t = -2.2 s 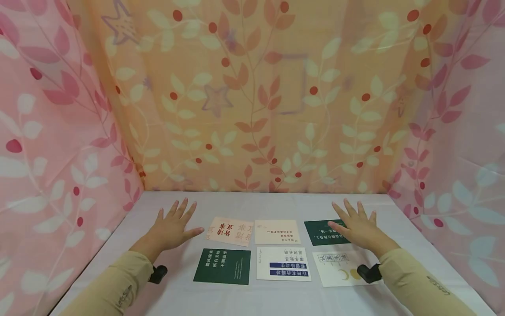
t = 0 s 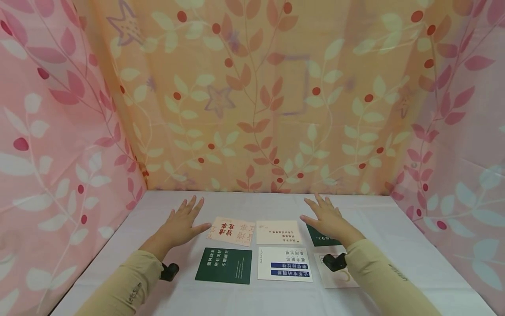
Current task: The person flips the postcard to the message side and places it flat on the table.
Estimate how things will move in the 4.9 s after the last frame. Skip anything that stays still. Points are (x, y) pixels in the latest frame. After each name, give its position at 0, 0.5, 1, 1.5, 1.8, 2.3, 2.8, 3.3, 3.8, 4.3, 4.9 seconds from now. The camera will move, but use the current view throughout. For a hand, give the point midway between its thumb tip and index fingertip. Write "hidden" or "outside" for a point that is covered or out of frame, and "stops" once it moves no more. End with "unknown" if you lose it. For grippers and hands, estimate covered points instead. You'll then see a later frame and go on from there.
right hand: (303, 210) (288, 211) (275, 213) (266, 212) (260, 214) (252, 219) (251, 228) (252, 232) (251, 234) stops

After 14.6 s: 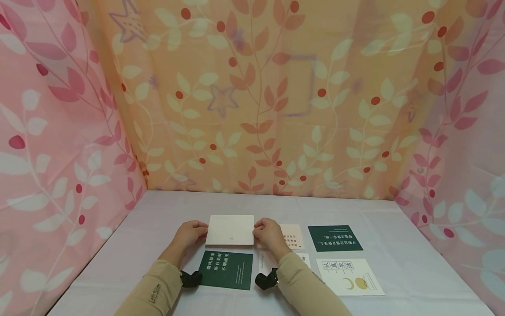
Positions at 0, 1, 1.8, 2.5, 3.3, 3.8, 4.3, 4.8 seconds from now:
left hand: (206, 230) (206, 231) (205, 231) (206, 231) (209, 229) (216, 227) (225, 226) (232, 225)
right hand: (253, 232) (251, 235) (249, 240) (251, 238) (259, 233) (266, 230) (274, 228) (281, 229)

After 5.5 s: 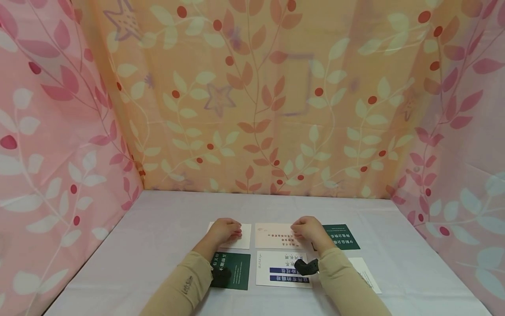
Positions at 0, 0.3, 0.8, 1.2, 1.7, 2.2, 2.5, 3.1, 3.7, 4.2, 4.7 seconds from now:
left hand: (238, 228) (243, 227) (247, 229) (249, 230) (252, 230) (251, 230) (250, 228) (250, 227) (252, 226) (255, 231) (255, 230)

